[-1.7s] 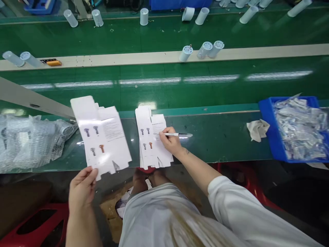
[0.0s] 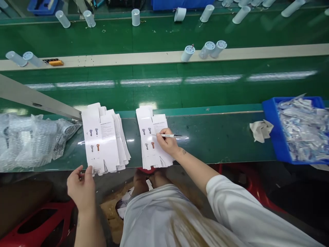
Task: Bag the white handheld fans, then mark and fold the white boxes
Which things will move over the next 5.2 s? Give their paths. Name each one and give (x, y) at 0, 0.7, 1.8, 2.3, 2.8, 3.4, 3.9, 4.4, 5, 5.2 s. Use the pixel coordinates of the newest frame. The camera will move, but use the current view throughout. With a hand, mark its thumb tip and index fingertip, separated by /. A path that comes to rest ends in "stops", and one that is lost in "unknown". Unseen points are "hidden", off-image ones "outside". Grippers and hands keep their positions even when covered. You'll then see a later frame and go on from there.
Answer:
white marker pen: (170, 136) (170, 160) (192, 157) (174, 138) (172, 139) (168, 158) (178, 148) (170, 143) (183, 142) (171, 141)
flat white printed box: (154, 139) (154, 139) (156, 138) (98, 139) (98, 139) (98, 139) (98, 139) (98, 139) hidden hidden
flat white printed box: hidden hidden hidden (153, 137) (153, 137) (153, 137) (154, 137) (154, 137) (110, 141) (105, 140)
left hand: (91, 167)/(87, 167) (149, 163)/(146, 160) (149, 159)/(144, 159) (87, 166)/(82, 164) (149, 162)/(144, 156) (148, 161)/(144, 156) (144, 154)/(146, 151) (142, 140)/(143, 140) (98, 142)/(98, 141) (91, 146)/(89, 144)
right hand: (157, 135)/(160, 136) (157, 157)/(160, 159) (182, 143)/(181, 140) (158, 135)/(161, 137) (159, 134)/(162, 136) (156, 155)/(158, 157) (171, 139)/(170, 133) (168, 135)/(171, 135) (171, 131)/(168, 127) (159, 136)/(159, 136)

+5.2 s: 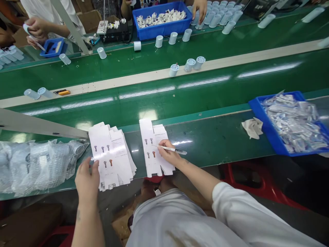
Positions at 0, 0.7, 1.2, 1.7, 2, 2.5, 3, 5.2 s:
white marker pen: (171, 149) (170, 148) (177, 167) (180, 166) (176, 152) (202, 154) (179, 156) (175, 147)
flat white printed box: (156, 148) (156, 148) (156, 148) (156, 148) (156, 148) (165, 148) (109, 155) hidden
left hand: (101, 163)/(99, 161) (149, 166)/(146, 161) (146, 165)/(147, 163) (146, 165)/(147, 162) (148, 164)/(148, 162) (153, 157)/(150, 155) (94, 168)/(91, 166) (110, 183)/(107, 189)
right hand: (160, 146)/(160, 146) (159, 145)/(162, 147) (163, 165)/(165, 168) (164, 161)/(165, 159) (170, 147)/(171, 145) (180, 145)/(184, 142) (166, 149)/(165, 147) (162, 144)/(165, 146)

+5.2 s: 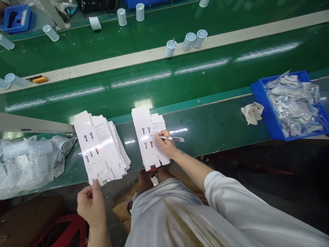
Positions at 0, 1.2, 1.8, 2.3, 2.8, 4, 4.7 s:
white marker pen: (170, 138) (169, 153) (180, 129) (168, 133) (179, 146) (189, 145) (165, 130)
flat white printed box: (152, 138) (152, 138) (124, 137) (97, 147) stops
flat white printed box: hidden hidden (151, 140) (151, 140) (151, 140) (151, 140) (139, 139)
left hand: (101, 180)/(99, 186) (149, 162)/(147, 162) (112, 173)/(109, 172) (138, 176)/(134, 173) (151, 164)/(147, 164) (151, 165)/(147, 167) (133, 167)/(133, 167)
right hand: (157, 135)/(160, 137) (155, 154)/(158, 155) (165, 126)/(168, 128) (154, 134)/(158, 136) (161, 144)/(163, 145) (168, 142)/(170, 144) (160, 135)/(162, 126)

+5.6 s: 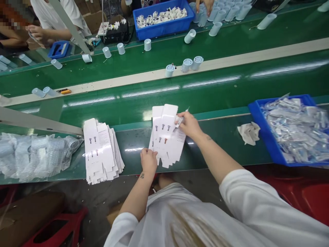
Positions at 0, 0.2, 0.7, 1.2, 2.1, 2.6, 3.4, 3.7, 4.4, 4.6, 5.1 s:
white marker pen: (181, 117) (198, 117) (208, 133) (189, 132) (184, 153) (187, 149) (188, 132) (183, 137) (189, 146) (182, 154) (182, 150)
flat white printed box: (170, 136) (178, 132) (102, 145) (105, 148) (105, 148) (105, 148) hidden hidden hidden hidden hidden
left hand: (152, 153)/(153, 155) (156, 151)/(156, 154) (101, 174)/(100, 181) (160, 137)/(158, 138) (159, 138)/(158, 140) (158, 137)/(157, 140) (153, 144)/(149, 142) (158, 152)/(154, 153) stops
right hand: (176, 123)/(177, 118) (189, 119)/(193, 114) (191, 129)/(187, 129) (176, 130)/(179, 132) (172, 150)/(174, 152) (174, 146)/(176, 148) (176, 129)/(176, 131) (171, 136)/(174, 137) (174, 144)/(176, 146) (170, 153)/(172, 155) (170, 150)/(171, 151)

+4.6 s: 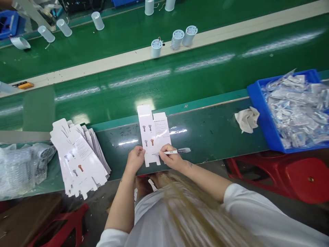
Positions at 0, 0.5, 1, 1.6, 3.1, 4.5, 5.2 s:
white marker pen: (174, 152) (173, 148) (229, 134) (221, 117) (217, 132) stops
white printed folding box: (154, 137) (154, 137) (148, 145) (161, 142) outside outside hidden
left hand: (144, 151)/(144, 152) (145, 149)/(144, 151) (138, 163)/(132, 161) (148, 161)/(141, 160) outside outside unknown
right hand: (159, 152)/(163, 153) (159, 150)/(161, 150) (236, 134)/(224, 124) (231, 127)/(215, 119) outside outside outside

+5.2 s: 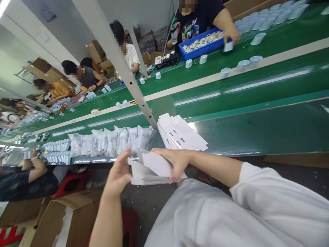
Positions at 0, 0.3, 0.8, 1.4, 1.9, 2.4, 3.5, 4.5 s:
flat white printed box: (182, 134) (182, 134) (182, 134) (182, 134) (182, 134) (182, 134) (182, 134) (179, 128)
white printed folding box: (153, 169) (169, 165) (166, 147) (170, 136) (164, 143) (161, 150) (211, 118) (225, 115)
left hand: (131, 181)/(130, 154) (161, 162)/(157, 148) (161, 148)/(150, 140) (164, 135)/(154, 127) (152, 139)/(154, 133) (160, 147)/(153, 142) unknown
right hand: (170, 184)/(150, 162) (182, 174)/(157, 148) (174, 160)/(165, 143) (180, 144)/(166, 140) (172, 154)/(159, 139) (161, 163)/(155, 138) (213, 133)/(221, 123) (187, 122)/(189, 110)

